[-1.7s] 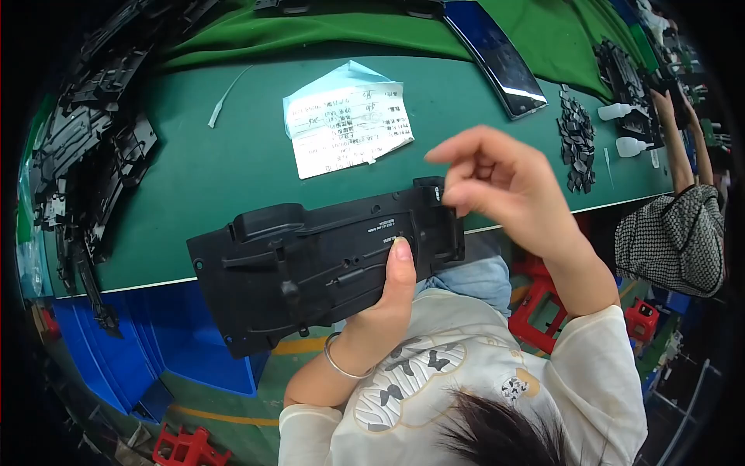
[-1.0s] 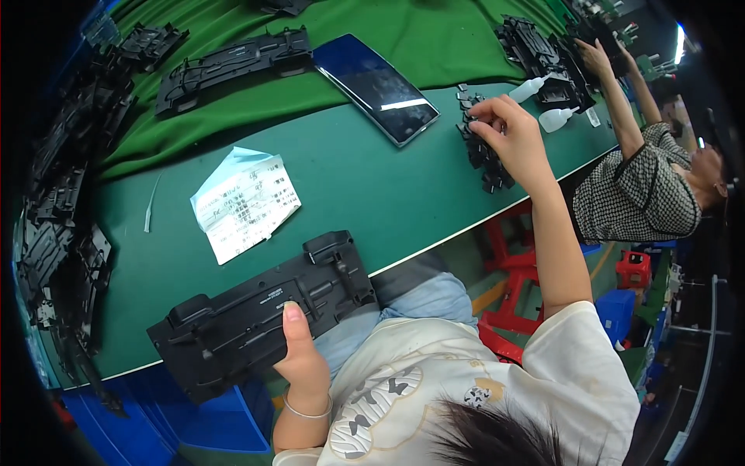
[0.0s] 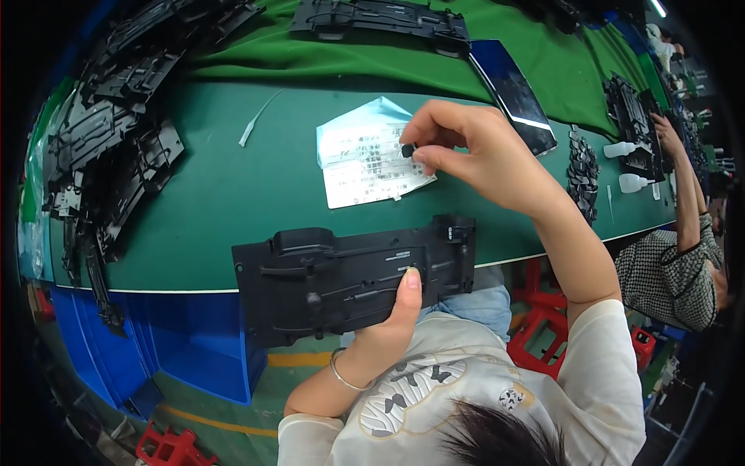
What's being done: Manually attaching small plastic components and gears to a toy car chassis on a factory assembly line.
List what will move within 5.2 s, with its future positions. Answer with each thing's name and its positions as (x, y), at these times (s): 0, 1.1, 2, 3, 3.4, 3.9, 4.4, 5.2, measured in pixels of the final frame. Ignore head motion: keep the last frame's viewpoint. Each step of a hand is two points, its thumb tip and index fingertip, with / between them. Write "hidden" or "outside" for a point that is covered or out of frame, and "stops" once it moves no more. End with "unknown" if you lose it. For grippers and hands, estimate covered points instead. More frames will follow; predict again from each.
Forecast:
small black plastic part: (409, 150) (408, 151) (453, 300) (479, 242) (421, 160) (412, 163) (429, 215) (454, 302)
right hand: (425, 156)/(420, 147) (426, 148)/(422, 138) (462, 311)/(462, 296) (488, 244)/(494, 230) (438, 169)/(439, 157) (431, 166)/(434, 160) unknown

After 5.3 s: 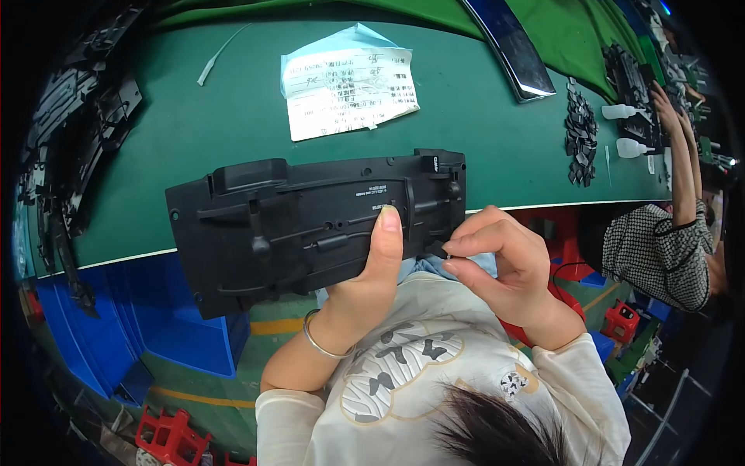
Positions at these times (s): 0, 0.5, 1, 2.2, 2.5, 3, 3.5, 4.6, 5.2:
black toy car chassis: (318, 231) (318, 230) (318, 234) (317, 243) (314, 243) (312, 245) (317, 250) outside outside
left hand: (400, 225)/(400, 210) (398, 223)/(395, 201) (400, 227)/(399, 208) (418, 230)/(412, 213) (413, 216)/(418, 214) (418, 225)/(417, 214) (422, 232)/(425, 218) (431, 250)/(396, 155) (385, 197)/(376, 187)
right hand: (448, 267)/(455, 250) (443, 262)/(448, 247) (449, 263)/(450, 248) (447, 252)/(464, 253) (453, 248)/(469, 249) (451, 247)/(468, 248) (450, 253)/(467, 255) (517, 7)/(511, 30) outside

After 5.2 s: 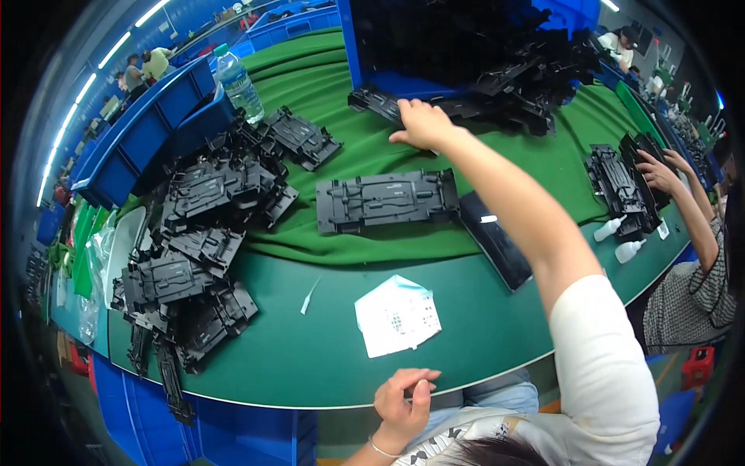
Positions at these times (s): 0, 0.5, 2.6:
black toy car chassis: (393, 110) (471, 138) (477, 429)
left hand: (424, 382)/(419, 374) (432, 391)/(415, 363) (507, 423)/(476, 367)
right hand: (401, 135)/(412, 113) (473, 130)/(470, 126) (525, 310)/(523, 312)

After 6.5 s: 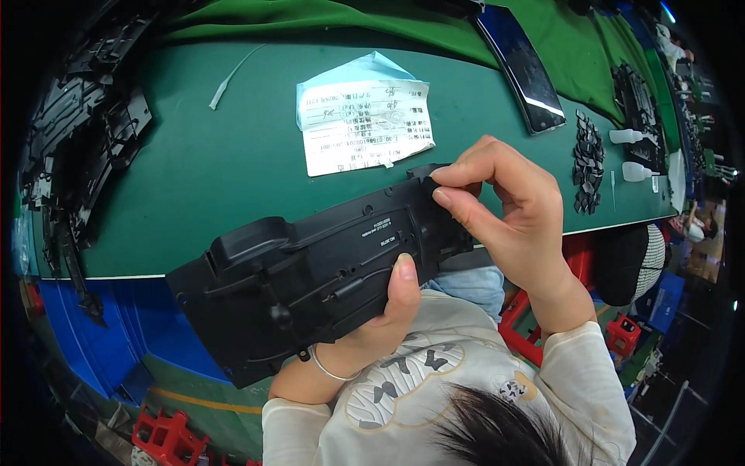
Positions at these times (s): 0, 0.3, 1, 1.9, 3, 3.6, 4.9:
black toy car chassis: hidden (327, 274) (331, 272) (315, 258) (335, 259) (338, 266) (325, 261)
small black plastic part: hidden hidden hidden hidden (412, 123) (399, 115) (447, 267)
right hand: (444, 199)/(445, 182) (442, 198)/(446, 182) (448, 196)/(449, 183) (491, 183)/(495, 142) (418, 116)/(416, 108) (414, 112)/(413, 101) (456, 272)/(462, 255)

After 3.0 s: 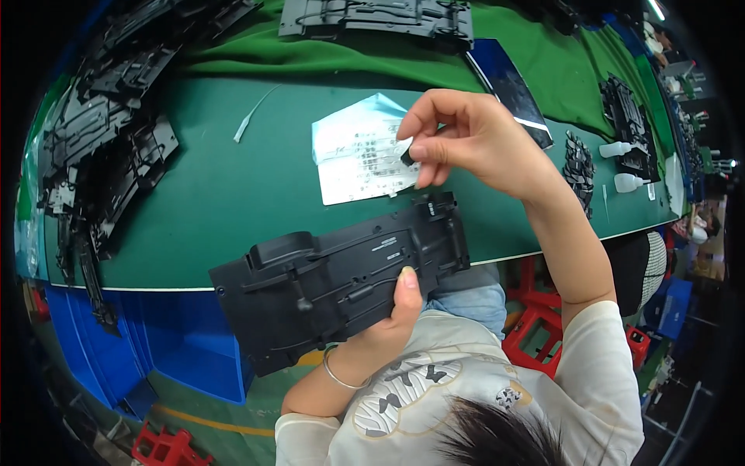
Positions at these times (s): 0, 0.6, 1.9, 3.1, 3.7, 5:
black toy car chassis: (343, 280) (342, 285) (333, 281) (333, 284) (331, 287) (357, 161)
small black plastic part: (409, 156) (398, 148) (443, 282) (445, 278) (442, 280) hidden
left hand: (410, 274)/(405, 257) (411, 278)/(415, 266) (410, 270)/(415, 264) (420, 278)/(421, 255) (420, 281)/(421, 252) (471, 273)/(437, 191)
right hand: (414, 149)/(412, 143) (411, 145)/(409, 136) (451, 286)/(456, 270) (457, 284)/(460, 272) (454, 286)/(456, 275) (506, 106)/(499, 131)

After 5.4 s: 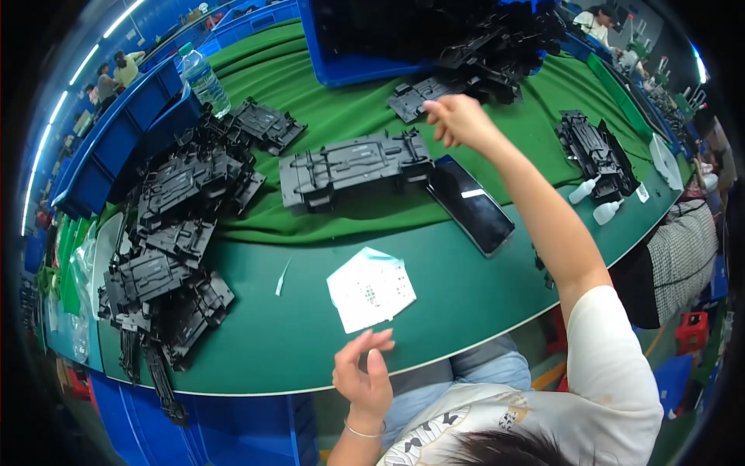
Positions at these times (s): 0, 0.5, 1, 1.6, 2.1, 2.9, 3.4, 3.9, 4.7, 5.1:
black toy car chassis: (431, 92) (473, 55) (419, 352) (386, 356) (418, 383) (466, 398) (340, 370) (333, 370) stops
small black plastic part: hidden hidden hidden (545, 197) hidden hidden (395, 282) (392, 279) (391, 279) hidden
left hand: (378, 350)/(369, 336) (379, 356)/(374, 347) (437, 366)/(420, 322) (418, 359)/(389, 320) (364, 374)/(368, 333) (432, 430)/(423, 392) (387, 379)/(363, 351) (392, 382)/(374, 366) stops
right hand: (427, 109)/(436, 122) (462, 55)/(468, 54) (523, 266)/(517, 258) (545, 200)/(550, 196) (522, 320)/(517, 313) (472, 346)/(474, 330) (411, 279)/(404, 272) (404, 274)/(396, 269) (406, 272)/(399, 268) (409, 274)/(402, 272)

